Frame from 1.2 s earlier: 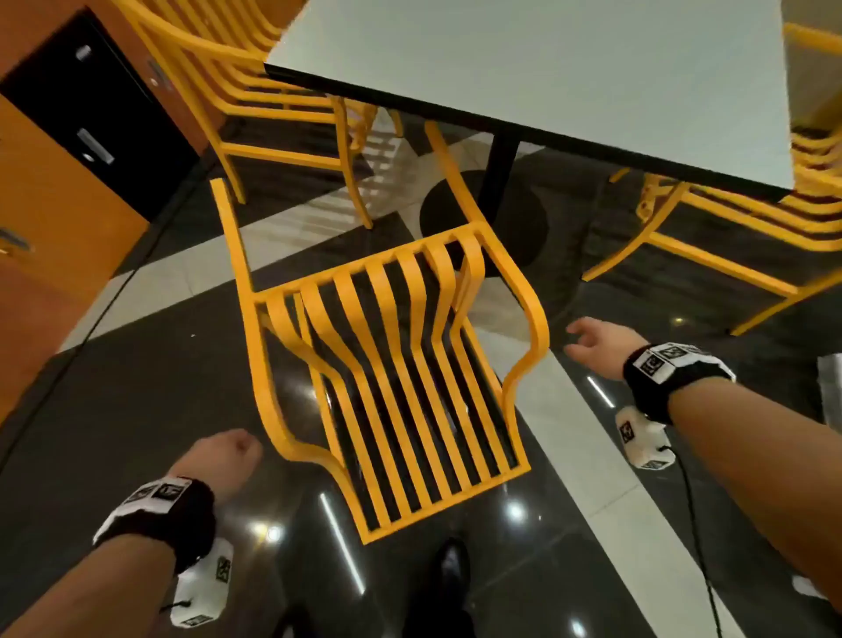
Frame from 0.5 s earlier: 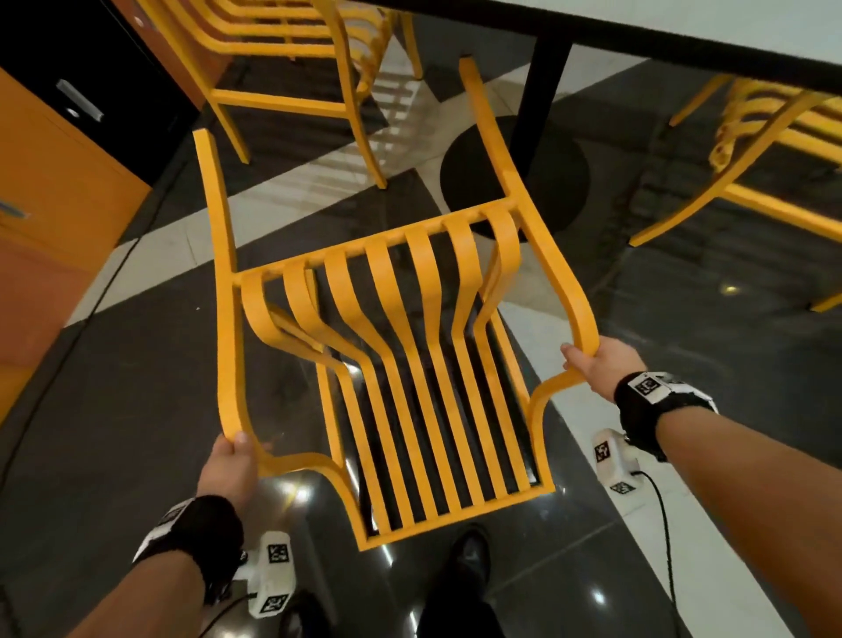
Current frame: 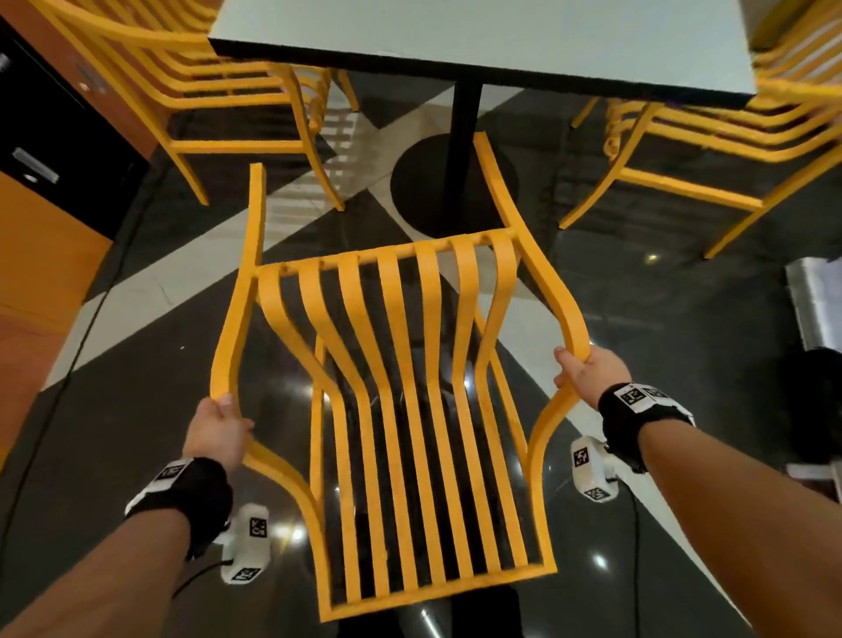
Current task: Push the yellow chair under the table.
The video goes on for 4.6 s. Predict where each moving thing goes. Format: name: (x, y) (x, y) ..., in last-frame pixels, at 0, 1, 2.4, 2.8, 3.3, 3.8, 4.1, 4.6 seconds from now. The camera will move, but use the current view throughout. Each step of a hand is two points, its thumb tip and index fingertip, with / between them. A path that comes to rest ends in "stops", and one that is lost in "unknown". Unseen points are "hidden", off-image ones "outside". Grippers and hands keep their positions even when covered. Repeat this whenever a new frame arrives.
yellow slatted chair: (401, 388) (367, 423) (383, 308) (386, 260) (416, 249) (443, 211) (448, 198) (447, 189)
left hand: (225, 393)/(235, 411) (246, 417)/(204, 380) (256, 431)/(255, 392) (260, 305)/(266, 273) (276, 275)/(257, 257) (359, 210)/(329, 209) (370, 186)/(342, 185) (379, 166)/(348, 172)
right hand: (557, 348)/(558, 372) (539, 393)/(548, 399) (454, 517)/(487, 472) (498, 371)/(513, 374) (518, 346)/(543, 335) (581, 252)/(602, 257) (583, 227)/(607, 236) (583, 207)/(603, 207)

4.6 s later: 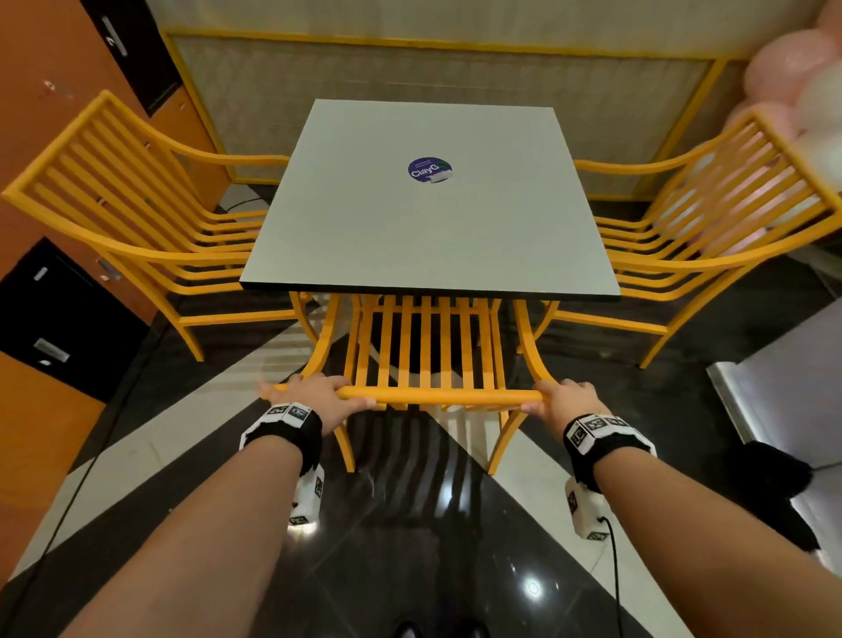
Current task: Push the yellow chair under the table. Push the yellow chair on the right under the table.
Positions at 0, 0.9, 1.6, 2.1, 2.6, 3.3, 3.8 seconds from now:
yellow slatted chair: (421, 368) (512, 341) stops

